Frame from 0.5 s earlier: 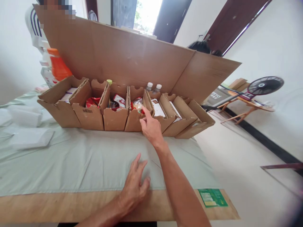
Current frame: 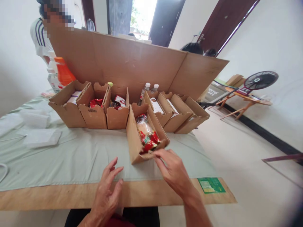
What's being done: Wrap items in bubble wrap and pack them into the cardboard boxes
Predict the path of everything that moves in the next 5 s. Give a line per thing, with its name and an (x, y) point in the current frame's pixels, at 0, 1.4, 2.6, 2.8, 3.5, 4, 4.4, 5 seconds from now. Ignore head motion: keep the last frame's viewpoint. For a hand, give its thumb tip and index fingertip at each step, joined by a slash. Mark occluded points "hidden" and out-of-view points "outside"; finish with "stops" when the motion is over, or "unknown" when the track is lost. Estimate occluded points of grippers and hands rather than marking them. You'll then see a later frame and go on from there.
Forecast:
cardboard box with red cracker bag: (146, 136) (146, 131) (144, 129) stops
bubble wrap sheet: (42, 137) (42, 137) (43, 134) (36, 146) (116, 180) (129, 169) stops
left hand: (119, 178)/(123, 168) (122, 152)/(122, 150) (42, 129)/(46, 127) (32, 131)/(39, 131) (97, 163)/(98, 161) (120, 152)/(117, 135) (114, 154)/(111, 140) (104, 178)/(107, 165)
right hand: (157, 153)/(152, 155) (157, 148)/(157, 150) unknown

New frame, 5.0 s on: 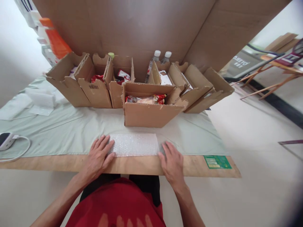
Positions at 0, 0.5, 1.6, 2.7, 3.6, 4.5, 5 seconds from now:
bubble wrap sheet: (134, 145) (133, 146) (116, 141) (114, 142) (116, 146) (196, 118) (180, 112)
left hand: (113, 152)/(115, 141) (112, 143)/(112, 143) (111, 154)/(114, 143) (109, 150)/(112, 144) (105, 153)/(100, 141) (133, 111)/(138, 109) (133, 114)/(139, 113)
right hand: (159, 152)/(160, 144) (152, 140)/(152, 140) (132, 161)/(129, 151) (125, 155)/(118, 149) (122, 149)/(117, 144) (200, 126)/(197, 121) unknown

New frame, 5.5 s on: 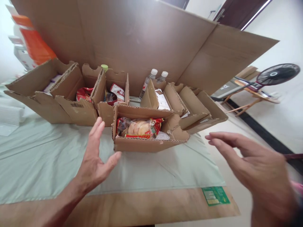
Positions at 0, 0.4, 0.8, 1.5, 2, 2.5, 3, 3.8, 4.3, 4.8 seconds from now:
cardboard box with red cracker bag: (147, 131) (147, 137) (136, 131) (158, 170) (148, 166) (156, 143) (153, 138) (145, 123) (140, 103) (139, 103)
left hand: (120, 150)/(104, 122) (126, 147)/(121, 125) (69, 159)/(98, 123) (118, 163)/(117, 134) (117, 160)/(107, 141) (140, 149)/(132, 130) (137, 147)/(132, 128) (130, 144)/(129, 129) (132, 143)/(127, 132) (131, 142)/(128, 132)
right hand: (209, 138)/(204, 132) (169, 149)/(165, 136) (187, 168)/(177, 135) (173, 186)/(178, 164) (166, 188)/(166, 165) (158, 169)/(158, 159) (152, 163)/(156, 156) (145, 148)/(149, 143) (143, 124)/(142, 131) (132, 126)/(130, 120)

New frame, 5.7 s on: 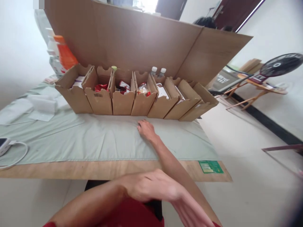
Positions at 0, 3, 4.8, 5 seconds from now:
cardboard box with maroon and white pouch: (123, 95) (146, 132) (154, 116) (154, 116)
bubble wrap sheet: (43, 108) (43, 108) (56, 128) (76, 138)
left hand: (168, 162)/(183, 185) (124, 134)/(123, 121) (31, 122)/(36, 127) (64, 136)/(64, 144)
right hand: (136, 128)/(136, 127) (166, 161)/(170, 147) unknown

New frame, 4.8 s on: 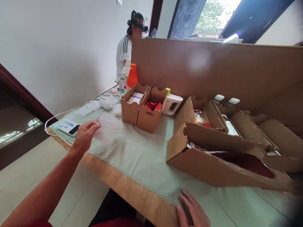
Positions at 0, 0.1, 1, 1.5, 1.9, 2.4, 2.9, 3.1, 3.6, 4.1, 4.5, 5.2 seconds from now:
bubble wrap sheet: (111, 132) (124, 149) (191, 218) (182, 197) (173, 190) (170, 190) (148, 179) (149, 181) (151, 171) (149, 171) (152, 173) (153, 174)
left hand: (100, 123)/(100, 127) (116, 144)/(113, 150) (161, 200)/(155, 194) (159, 181)/(164, 167) (154, 190)/(160, 176) (144, 171)/(143, 167) (148, 146)/(149, 140) (150, 163)/(153, 152) (139, 188)/(144, 178) (142, 194)/(145, 182) (141, 183)/(144, 175) (145, 180)/(146, 170)

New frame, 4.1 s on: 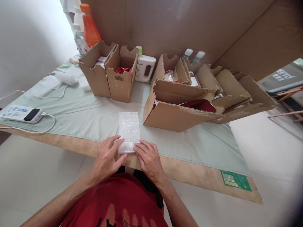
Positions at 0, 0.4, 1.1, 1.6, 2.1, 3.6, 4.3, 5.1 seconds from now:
cardboard box with maroon and white pouch: (180, 108) (180, 108) (180, 108) (180, 108) (180, 108) (182, 102) (188, 100) (150, 129)
bubble wrap sheet: (129, 133) (131, 134) (132, 135) (129, 137) (129, 150) (181, 108) (189, 105) hidden
left hand: (123, 151)/(125, 141) (122, 144)/(125, 138) (126, 141)/(126, 133) (122, 138)/(122, 131) (129, 149)/(127, 134) (172, 114)/(178, 114) (165, 114)/(179, 96) (134, 136)/(129, 122)
right hand: (138, 152)/(131, 149) (139, 148)/(136, 143) (136, 148)/(134, 142) (135, 146)/(132, 139) (139, 156)/(134, 151) (188, 111)/(189, 113) (201, 106)/(198, 107) (183, 137)/(186, 122)

